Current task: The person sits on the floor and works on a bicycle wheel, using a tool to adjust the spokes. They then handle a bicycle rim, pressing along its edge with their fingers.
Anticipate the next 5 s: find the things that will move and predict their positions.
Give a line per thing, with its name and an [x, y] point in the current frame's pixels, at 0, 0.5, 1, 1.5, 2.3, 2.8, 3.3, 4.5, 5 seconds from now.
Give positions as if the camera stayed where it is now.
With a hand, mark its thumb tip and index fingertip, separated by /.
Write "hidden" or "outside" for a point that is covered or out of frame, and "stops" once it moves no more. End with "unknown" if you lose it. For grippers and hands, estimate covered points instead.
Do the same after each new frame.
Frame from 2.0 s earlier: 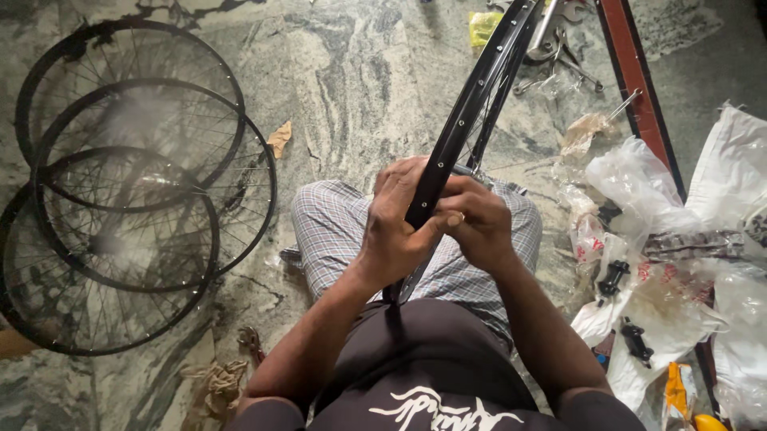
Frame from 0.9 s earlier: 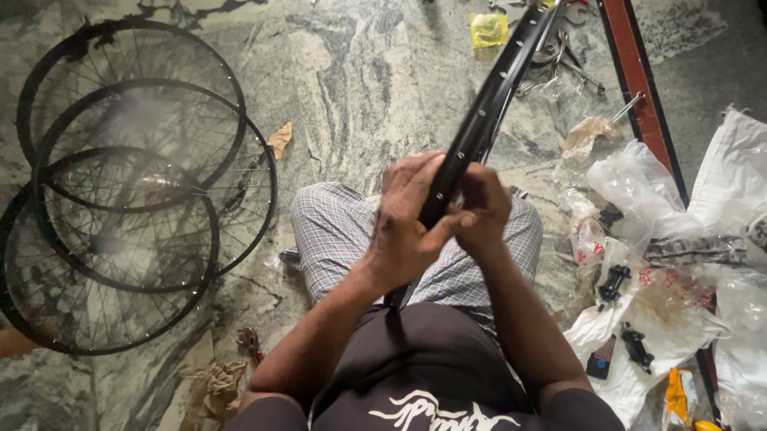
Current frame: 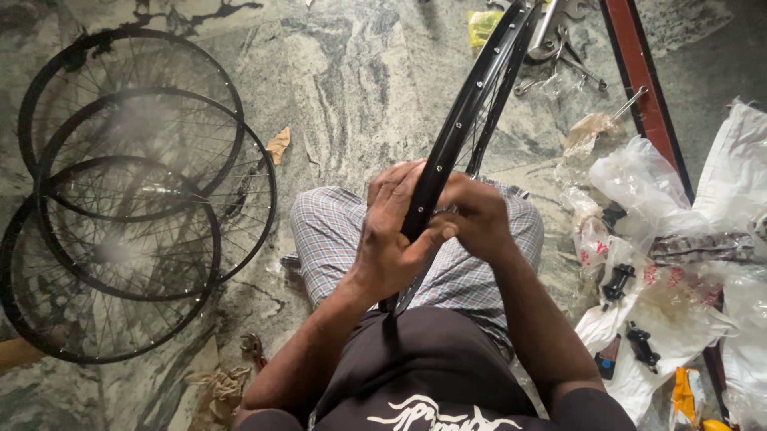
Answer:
left hand: [454, 230]/[427, 165] [453, 236]/[427, 176] [459, 214]/[438, 153] [448, 223]/[428, 176] [449, 212]/[422, 157] [454, 216]/[425, 161] [446, 213]/[419, 162] [443, 213]/[420, 166] [452, 219]/[424, 162]
right hand: [424, 220]/[430, 207] [420, 218]/[423, 199] [430, 227]/[429, 206] [450, 222]/[456, 213] [425, 234]/[434, 227] [419, 239]/[415, 222] [418, 237]/[423, 229] [424, 217]/[422, 203] [437, 223]/[419, 191]

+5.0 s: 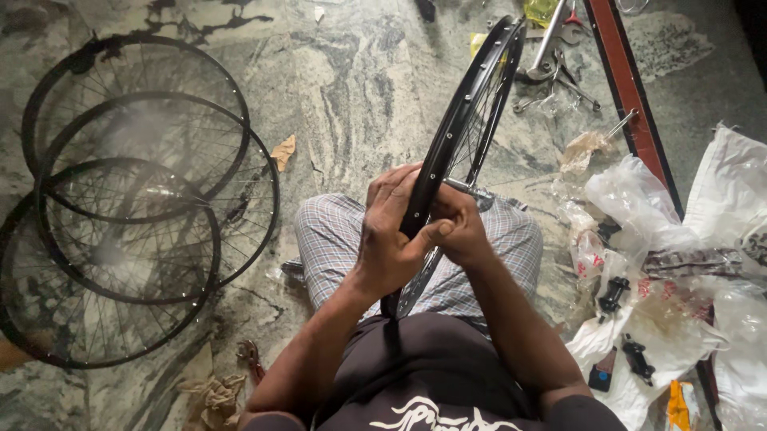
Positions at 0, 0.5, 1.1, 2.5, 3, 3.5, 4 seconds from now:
left hand: [449, 222]/[423, 166] [448, 224]/[424, 174] [449, 232]/[424, 177] [443, 217]/[419, 162] [453, 228]/[431, 177] [454, 231]/[427, 176] [457, 232]/[437, 182]
right hand: [434, 225]/[416, 194] [436, 228]/[426, 202] [431, 230]/[426, 203] [430, 208]/[418, 192] [426, 229]/[429, 221] [411, 225]/[418, 218] [441, 221]/[430, 200]

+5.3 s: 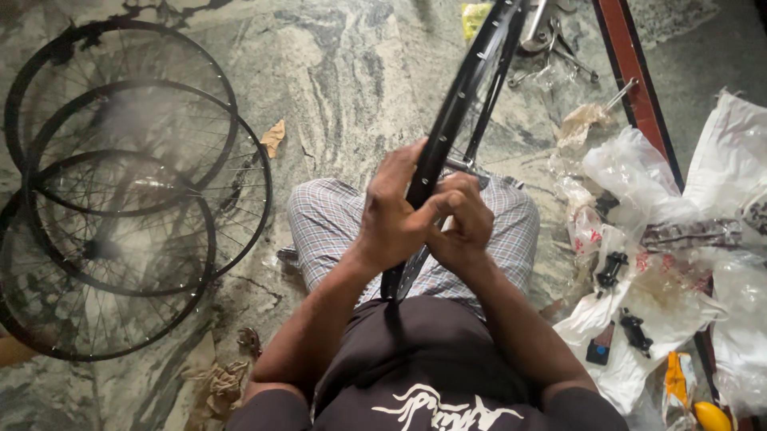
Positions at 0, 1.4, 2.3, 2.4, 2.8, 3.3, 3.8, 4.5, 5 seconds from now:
black spoked bicycle wheel: [452, 144] [457, 144] [446, 147] [442, 156] [450, 162] [450, 164] [446, 158] stops
small metal spoke wrench: hidden hidden hidden hidden hidden hidden [444, 181] [447, 162] [453, 181]
left hand: [453, 196]/[435, 142] [454, 201]/[435, 148] [452, 198]/[431, 143] [455, 198]/[436, 146] [468, 199]/[450, 148] [464, 200]/[446, 148] [454, 190]/[435, 143] [452, 197]/[433, 146] [456, 194]/[435, 138]
right hand: [412, 210]/[436, 204] [438, 199]/[422, 157] [429, 191]/[429, 157] [426, 183]/[429, 158] [438, 165]/[448, 176] [443, 195]/[435, 163] [435, 171]/[443, 172] [450, 168]/[449, 151] [437, 177]/[457, 154]

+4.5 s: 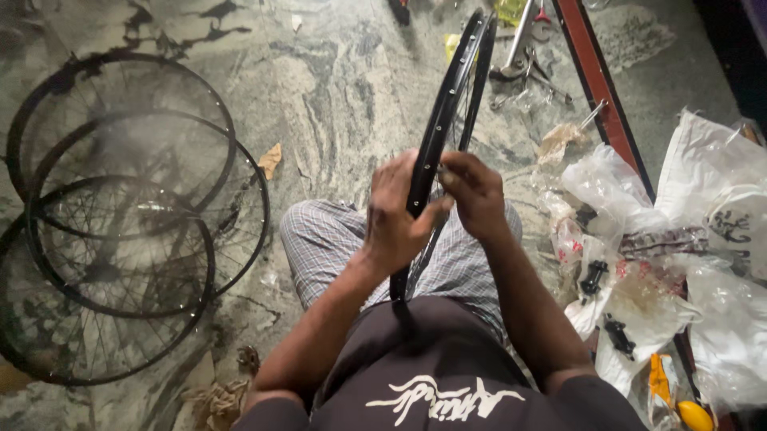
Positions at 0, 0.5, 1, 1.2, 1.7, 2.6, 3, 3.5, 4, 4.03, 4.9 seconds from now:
small metal spoke wrench: [441, 171] [447, 187] [436, 184] [444, 187] hidden hidden hidden hidden hidden hidden hidden
right hand: [444, 177]/[442, 161] [433, 184]/[450, 163] [435, 195]/[443, 181] [426, 194]/[430, 183] [430, 199]/[435, 177] [445, 197]/[446, 185] [413, 200]/[413, 192] [437, 198]/[436, 191] [411, 194]/[415, 190] [416, 192]/[416, 184] [432, 212]/[423, 204]

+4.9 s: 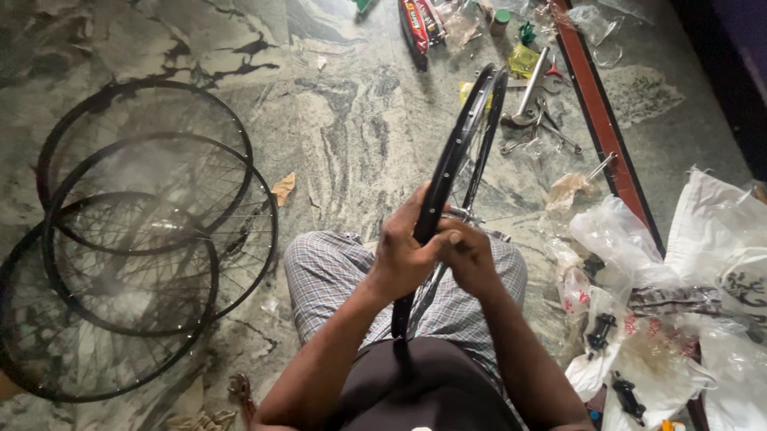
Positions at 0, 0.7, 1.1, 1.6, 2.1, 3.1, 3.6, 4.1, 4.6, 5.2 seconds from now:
black spoked bicycle wheel: [449, 202] [452, 195] [457, 196] [458, 194] [460, 201] [461, 195] [466, 198] [459, 199] [458, 196] [461, 191]
left hand: [458, 234]/[437, 181] [448, 261]/[428, 213] [457, 233]/[437, 181] [467, 236]/[450, 185] [473, 246]/[455, 196] [466, 240]/[448, 190] [474, 228]/[457, 184] [459, 243]/[445, 196] [466, 224]/[447, 169] [467, 229]/[446, 174]
right hand: [439, 242]/[431, 233] [440, 231]/[449, 220] [460, 226]/[435, 204] [440, 235]/[441, 215] [451, 252]/[456, 250] [455, 231]/[442, 212] [438, 225]/[452, 222] [441, 223]/[441, 210] [451, 224]/[448, 219] [439, 239]/[426, 214]

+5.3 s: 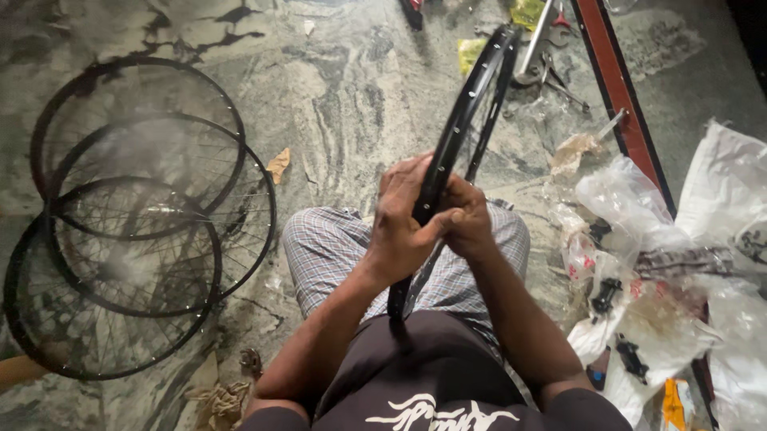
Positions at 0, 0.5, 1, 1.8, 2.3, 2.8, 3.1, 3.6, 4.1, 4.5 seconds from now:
left hand: [457, 214]/[436, 159] [456, 220]/[435, 164] [445, 236]/[425, 189] [455, 207]/[433, 156] [459, 215]/[428, 163] [456, 212]/[434, 163] [446, 206]/[427, 165] [450, 208]/[420, 158] [460, 210]/[436, 157] [455, 219]/[435, 174]
right hand: [457, 211]/[433, 191] [429, 206]/[434, 189] [440, 240]/[431, 224] [433, 212]/[436, 205] [420, 199]/[429, 186] [441, 196]/[440, 194] [449, 209]/[451, 203] [448, 196]/[430, 175] [444, 196]/[444, 193] [433, 208]/[441, 208]

